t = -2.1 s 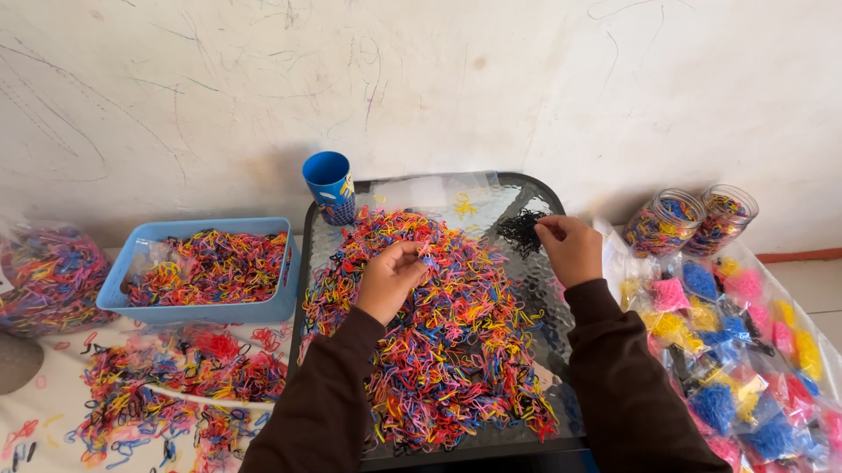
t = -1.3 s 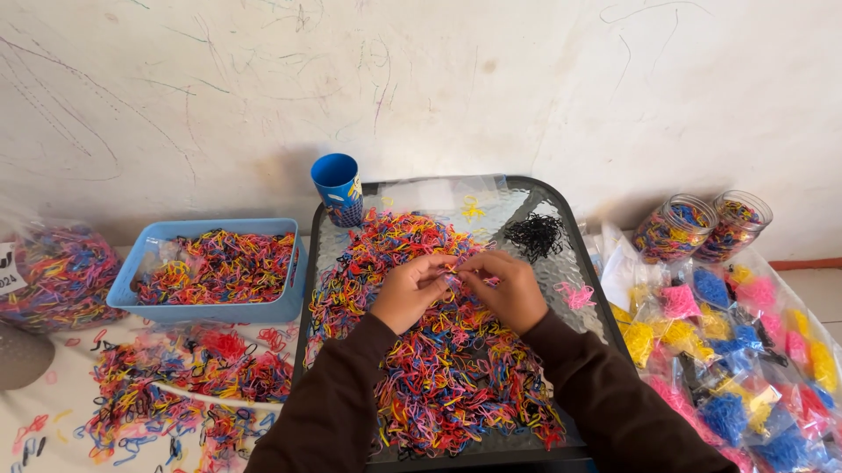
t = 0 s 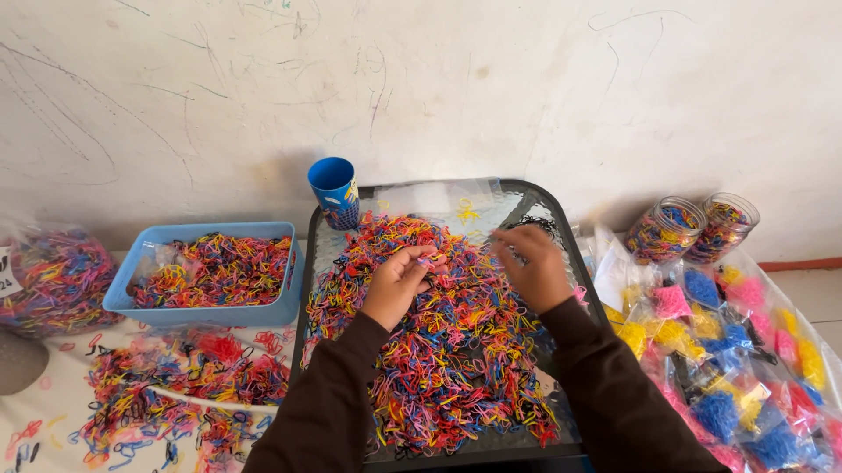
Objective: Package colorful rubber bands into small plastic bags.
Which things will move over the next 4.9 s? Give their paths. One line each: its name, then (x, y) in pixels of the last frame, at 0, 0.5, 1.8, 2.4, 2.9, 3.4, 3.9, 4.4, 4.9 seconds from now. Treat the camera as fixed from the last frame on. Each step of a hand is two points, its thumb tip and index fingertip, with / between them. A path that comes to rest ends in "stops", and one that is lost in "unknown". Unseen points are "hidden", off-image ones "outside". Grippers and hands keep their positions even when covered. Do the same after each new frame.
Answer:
small clump of pink and mixed-color rubber bands: (430, 263) (448, 267) (432, 261) (429, 259) (440, 269) hidden hidden hidden hidden
left hand: (427, 263)/(437, 247) (444, 277)/(454, 261) (424, 263)/(433, 248) (428, 264)/(439, 250) (438, 269)/(448, 259) (414, 268)/(431, 247) (433, 318)/(435, 298) (430, 273)/(434, 265) (425, 273)/(430, 264)
right hand: (499, 248)/(492, 234) (455, 273)/(457, 268) (530, 227)/(529, 224) (476, 264)/(474, 249) (449, 279)/(446, 272) (542, 229)/(547, 226) (455, 307)/(448, 285) (455, 284)/(450, 276) (480, 267)/(476, 262)

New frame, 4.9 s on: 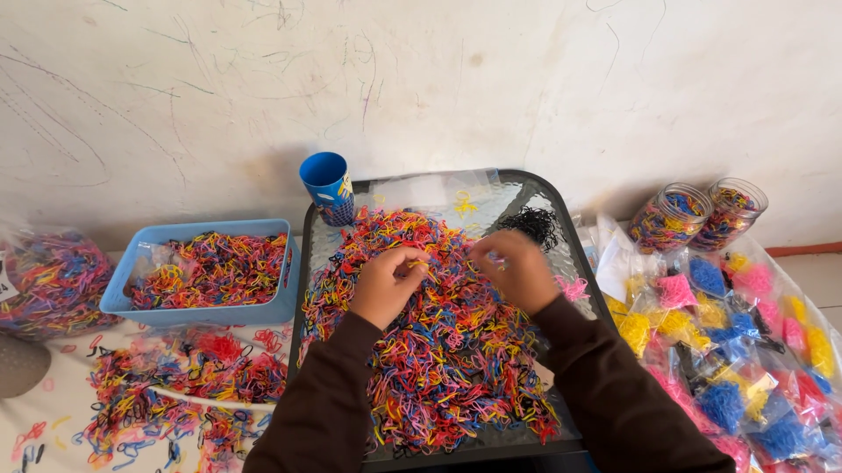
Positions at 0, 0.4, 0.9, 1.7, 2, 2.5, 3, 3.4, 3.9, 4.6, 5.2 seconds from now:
left hand: (421, 267)/(426, 257) (407, 265)/(407, 265) (421, 291)/(417, 293) (419, 297)/(415, 288) (427, 259)/(423, 251) (437, 264)/(432, 256) (447, 275)/(444, 265) (417, 256)/(413, 249) (414, 254)/(413, 246) (443, 275)/(445, 263) (404, 256)/(406, 244)
right hand: (476, 259)/(472, 254) (536, 232)/(540, 226) (458, 287)/(454, 276) (466, 272)/(465, 261) (463, 269)/(461, 262) (459, 269)/(458, 262) (455, 274)/(454, 269) (511, 229)/(512, 226) (533, 225)/(531, 207) (452, 276)/(447, 270) (535, 225)/(531, 215)

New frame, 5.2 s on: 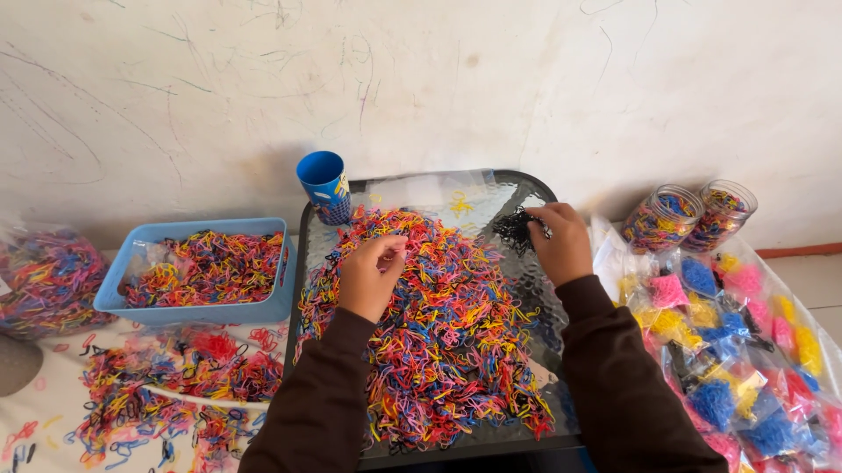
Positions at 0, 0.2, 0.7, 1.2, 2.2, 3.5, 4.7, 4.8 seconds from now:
left hand: (402, 251)/(405, 239) (405, 252)/(405, 241) (425, 276)/(431, 263) (425, 274)/(430, 271) (450, 275)/(448, 252) (434, 268)/(430, 254) (447, 308)/(448, 283) (443, 310)/(444, 287)
right hand: (531, 222)/(527, 212) (508, 245)/(502, 240) (460, 283)/(459, 273) (468, 261)/(466, 257) (452, 276)/(450, 267) (474, 256)/(471, 246) (534, 221)/(529, 205) (514, 227)/(510, 214)

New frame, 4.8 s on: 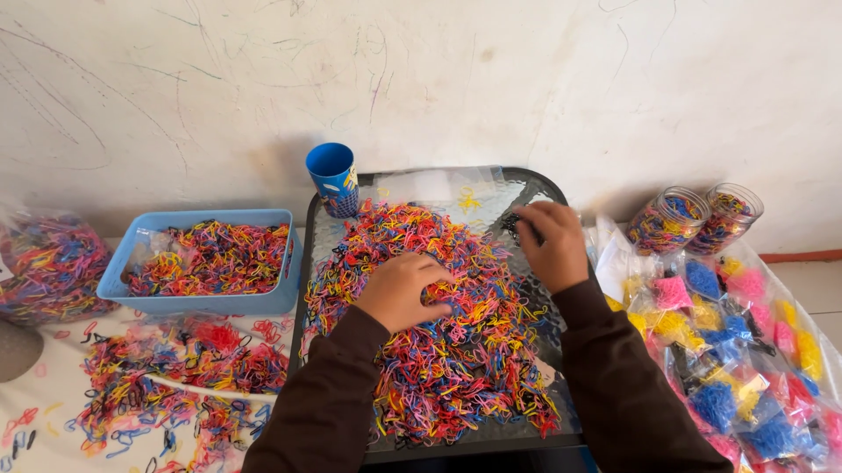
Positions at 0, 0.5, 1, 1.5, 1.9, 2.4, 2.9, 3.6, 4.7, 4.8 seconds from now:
left hand: (447, 306)/(448, 283) (425, 279)/(433, 274) (432, 275)/(448, 262) (446, 276)/(453, 261) (456, 270)/(455, 257) (442, 258)/(443, 254) (432, 264)/(436, 255) (427, 267)/(438, 257) (431, 267)/(443, 250) (433, 267)/(445, 253)
right hand: (520, 225)/(516, 211) (477, 279)/(478, 276) (479, 265)/(473, 253) (465, 275)/(465, 268) (459, 268)/(458, 258) (469, 259)/(464, 248) (472, 271)/(474, 259) (480, 260)/(469, 250) (494, 254)/(489, 250) (488, 264)/(486, 256)

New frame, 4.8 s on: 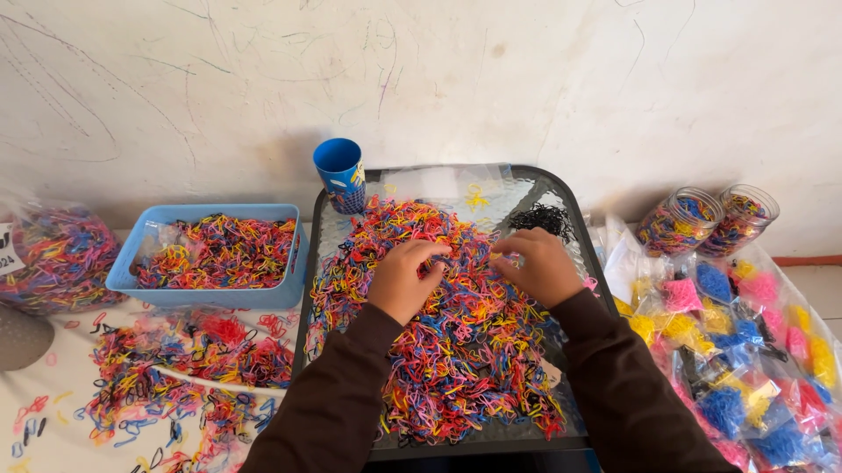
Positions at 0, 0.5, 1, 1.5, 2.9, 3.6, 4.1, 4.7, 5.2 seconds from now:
left hand: (439, 264)/(451, 250) (469, 278)/(469, 249) (439, 279)/(437, 246) (431, 264)/(437, 256) (439, 271)/(450, 261) (439, 258)/(449, 248) (447, 253)/(459, 230) (178, 279)/(152, 286) (173, 306)/(147, 306)
right hand: (495, 262)/(493, 254) (473, 268)/(469, 261) (553, 218)/(551, 210) (460, 267)/(455, 262) (477, 266)/(472, 258) (514, 231)/(509, 223) (487, 243)/(479, 232) (460, 255)/(451, 244) (454, 255)/(446, 250)

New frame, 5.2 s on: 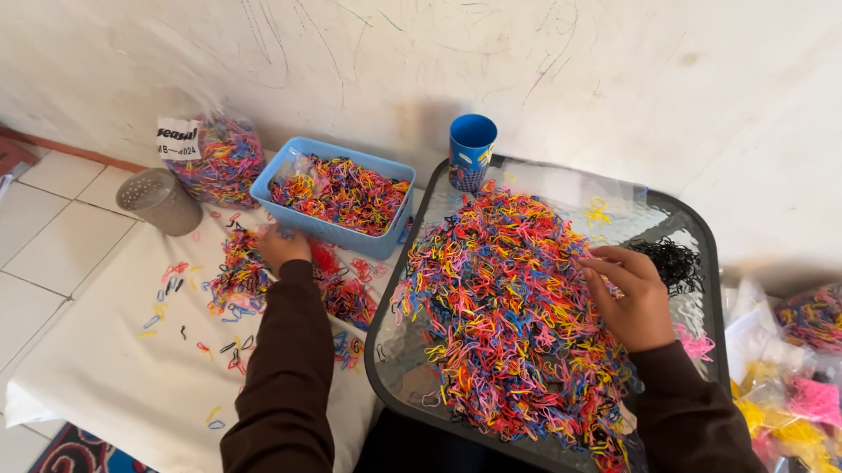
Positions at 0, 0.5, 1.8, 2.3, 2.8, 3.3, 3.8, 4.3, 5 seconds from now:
small clear plastic bag: (280, 238) (302, 195) (602, 240) (618, 257) (605, 286) (597, 224) (659, 236) (680, 254) (674, 254)
bunch of black rubber bands: (668, 265) (668, 265) (668, 265) (668, 265) (668, 265) (668, 265) (681, 269) (697, 281) (711, 279)
left hand: (297, 227)/(279, 219) (283, 190)/(269, 190) (573, 229)/(562, 204) (575, 252)/(578, 225) (598, 321)/(613, 264) (613, 268)/(600, 235) (645, 265)/(649, 228) (635, 268)/(665, 243) (633, 268)/(658, 235)
right hand: (586, 268)/(580, 261) (585, 268)/(581, 261) (621, 278)/(625, 274) (650, 283)/(636, 275) (609, 307)/(599, 295) (683, 285)/(711, 255) (694, 279)/(698, 270) (706, 271)/(717, 258) (702, 277)/(701, 262)

